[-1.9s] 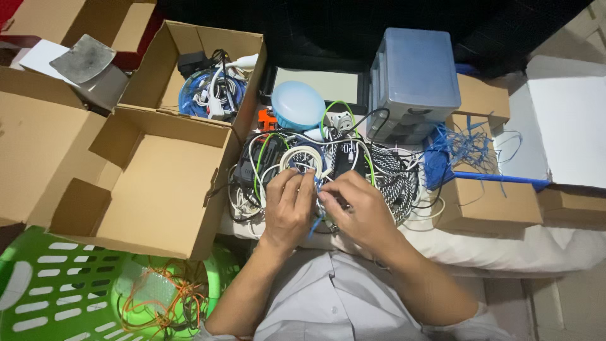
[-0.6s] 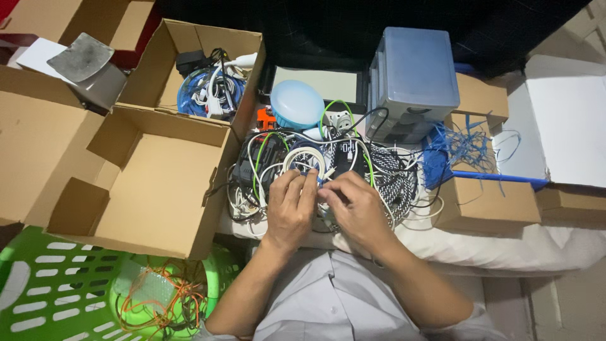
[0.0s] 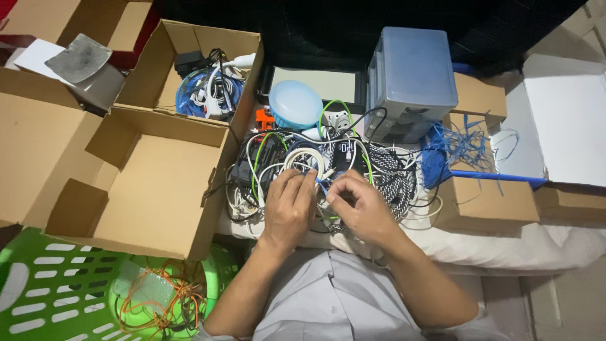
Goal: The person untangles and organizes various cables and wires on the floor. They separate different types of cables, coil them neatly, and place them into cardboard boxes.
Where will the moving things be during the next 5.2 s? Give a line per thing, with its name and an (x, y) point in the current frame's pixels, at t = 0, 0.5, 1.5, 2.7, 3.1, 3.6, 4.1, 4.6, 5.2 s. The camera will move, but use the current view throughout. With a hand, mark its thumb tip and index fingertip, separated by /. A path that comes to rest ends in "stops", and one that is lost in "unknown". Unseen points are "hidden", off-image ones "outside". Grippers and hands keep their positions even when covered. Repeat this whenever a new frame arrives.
white cable: (304, 163) (300, 162) (314, 168) (306, 167) (315, 171) (319, 173) (306, 167) (320, 172) (314, 167)
blue plastic tie strip: (324, 189) (309, 194) (326, 190) (320, 197) (326, 195) (327, 193) (320, 185) (333, 198) (330, 193)
left hand: (311, 189)/(313, 169) (312, 186)/(309, 170) (320, 194)/(319, 178) (312, 193)/(314, 176) (316, 193)/(315, 181) (312, 188)/(314, 180) (313, 188)/(311, 175) (322, 200)/(327, 180) (318, 194)/(320, 176)
right hand: (330, 199)/(331, 199) (348, 187)/(349, 160) (338, 182)/(330, 183) (331, 209)/(320, 195) (337, 214)/(334, 207) (339, 208)/(332, 199) (331, 198)/(329, 187) (342, 181)/(338, 187) (342, 190)/(342, 179)

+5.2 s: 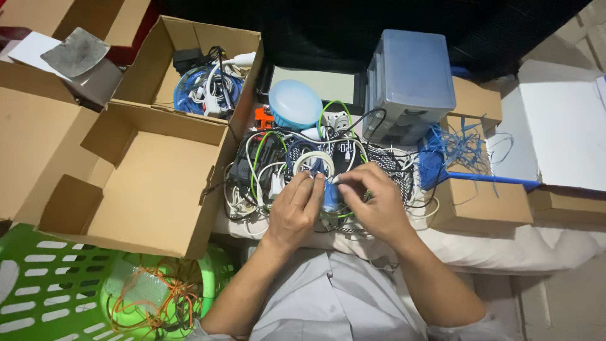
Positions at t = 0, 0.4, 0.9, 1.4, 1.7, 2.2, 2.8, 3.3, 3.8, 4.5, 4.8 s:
blue plastic tie strip: (329, 192) (341, 180) (340, 175) (345, 193) (353, 195) (347, 203) (349, 201) (342, 190) (338, 186) (323, 185) (324, 188)
left hand: (318, 193)/(321, 174) (319, 192)/(322, 178) (321, 199)/(319, 168) (319, 186)/(312, 160) (322, 192)/(315, 172) (323, 196)/(309, 183) (322, 197)/(314, 183) (322, 190)/(315, 171) stops
right hand: (342, 189)/(342, 178) (330, 188)/(328, 179) (332, 180)/(336, 173) (329, 184)/(336, 178) (332, 184)/(336, 179) (327, 188)/(332, 183) (331, 189)/(335, 183) (327, 182)/(331, 175) (333, 188)/(330, 187) (330, 189)/(326, 190) (333, 180)/(330, 186)

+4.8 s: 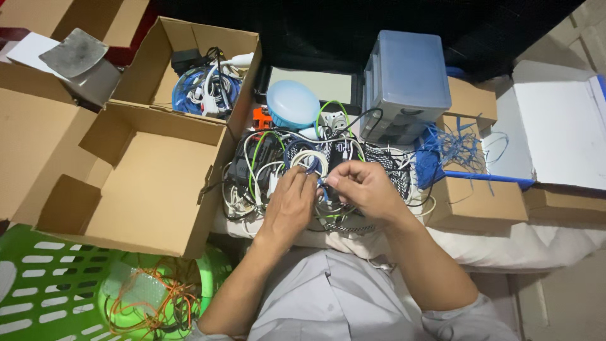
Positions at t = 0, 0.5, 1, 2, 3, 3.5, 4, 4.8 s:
white cable: (310, 164) (307, 166) (318, 167) (309, 164) (308, 164) (313, 167) (315, 164) (344, 172)
blue plastic tie strip: (323, 188) (317, 192) (305, 190) (316, 198) (318, 202) (324, 199) (348, 191) hidden
left hand: (320, 193)/(315, 175) (315, 192)/(313, 180) (320, 189)/(310, 168) (314, 193)/(312, 177) (312, 193)/(312, 180) (317, 193)/(316, 182) (321, 187)/(318, 178) (328, 179)/(345, 178)
right hand: (331, 179)/(328, 185) (344, 166)/(338, 150) (328, 181)/(324, 171) (351, 175)/(338, 165) (381, 187)/(352, 189) (322, 188)/(327, 188) (368, 195)/(367, 200) (356, 183)/(356, 160)

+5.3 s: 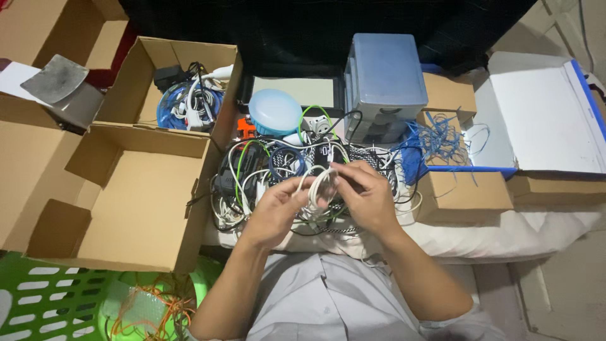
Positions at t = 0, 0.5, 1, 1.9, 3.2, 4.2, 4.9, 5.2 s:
white cable: (318, 186) (304, 185) (300, 192) (305, 201) (303, 165) (309, 186) (315, 246) (293, 203)
left hand: (308, 194)/(322, 183) (280, 192)/(293, 179) (290, 190)/(295, 161) (299, 211)/(303, 184) (205, 187)/(205, 168) (291, 191)/(284, 168) (289, 208)/(289, 203) (239, 215)/(240, 213)
right hand: (339, 181)/(333, 164) (324, 195)/(319, 180) (340, 209)/(329, 206) (332, 191)/(331, 185) (377, 162)/(382, 161) (359, 178)/(360, 175) (314, 225)/(308, 216) (359, 204)/(358, 203)

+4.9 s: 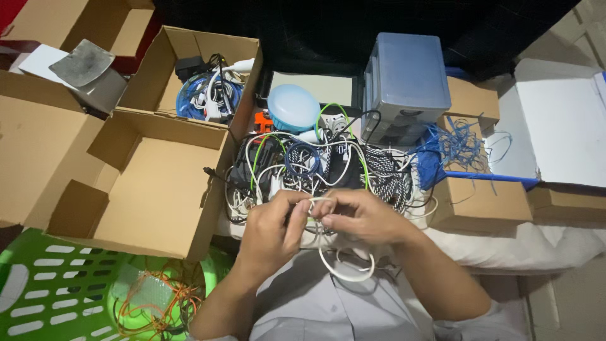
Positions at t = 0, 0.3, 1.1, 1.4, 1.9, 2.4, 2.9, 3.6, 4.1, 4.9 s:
white cable: (336, 242) (314, 197) (289, 117) (291, 124) (297, 122) stops
dark blue coiled cable: (302, 159) (302, 159) (302, 159) (302, 159) (293, 160) (306, 157) (334, 146) (325, 164) (304, 157) (298, 160)
blue plastic tie strip: hidden hidden hidden hidden hidden hidden (320, 149) (324, 187) (321, 191) (336, 194)
left hand: (305, 204)/(305, 199) (254, 208)/(255, 206) (227, 157)/(224, 156) (245, 155)/(238, 159) (271, 165)/(274, 150) (280, 175)/(277, 167) (302, 181)/(301, 158) (303, 196)/(318, 174) (306, 177)/(300, 165) (311, 184)/(307, 172)
right hand: (327, 222)/(321, 214) (374, 205)/(372, 204) (350, 131)/(354, 129) (348, 144)/(349, 139) (301, 184)/(302, 171) (317, 180)/(315, 169) (348, 159)/(342, 154) (348, 147)/(335, 150) (324, 183)/(319, 175) (321, 185)/(320, 185)

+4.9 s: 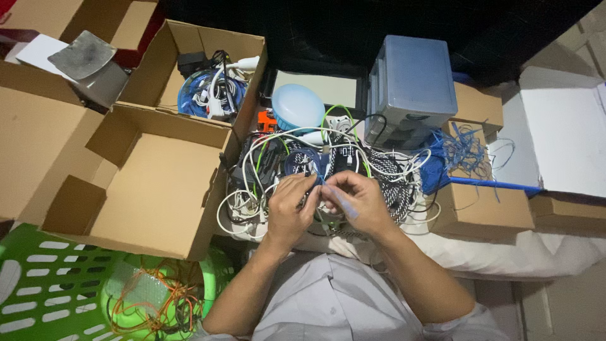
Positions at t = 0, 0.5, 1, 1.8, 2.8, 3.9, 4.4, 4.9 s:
blue plastic tie strip: (341, 200) (339, 197) (339, 203) (323, 186) (325, 174) stops
left hand: (316, 189)/(313, 177) (313, 182)/(313, 166) (316, 186)/(318, 168) (308, 178)/(306, 162) (315, 183)/(313, 167) (320, 185)/(319, 168) stops
right hand: (326, 190)/(325, 189) (356, 217)/(358, 217) (353, 219)/(347, 216) (331, 197)/(331, 196) (331, 178)/(331, 177) (331, 180)/(333, 174) (339, 179)/(339, 175) (327, 182)/(330, 169)

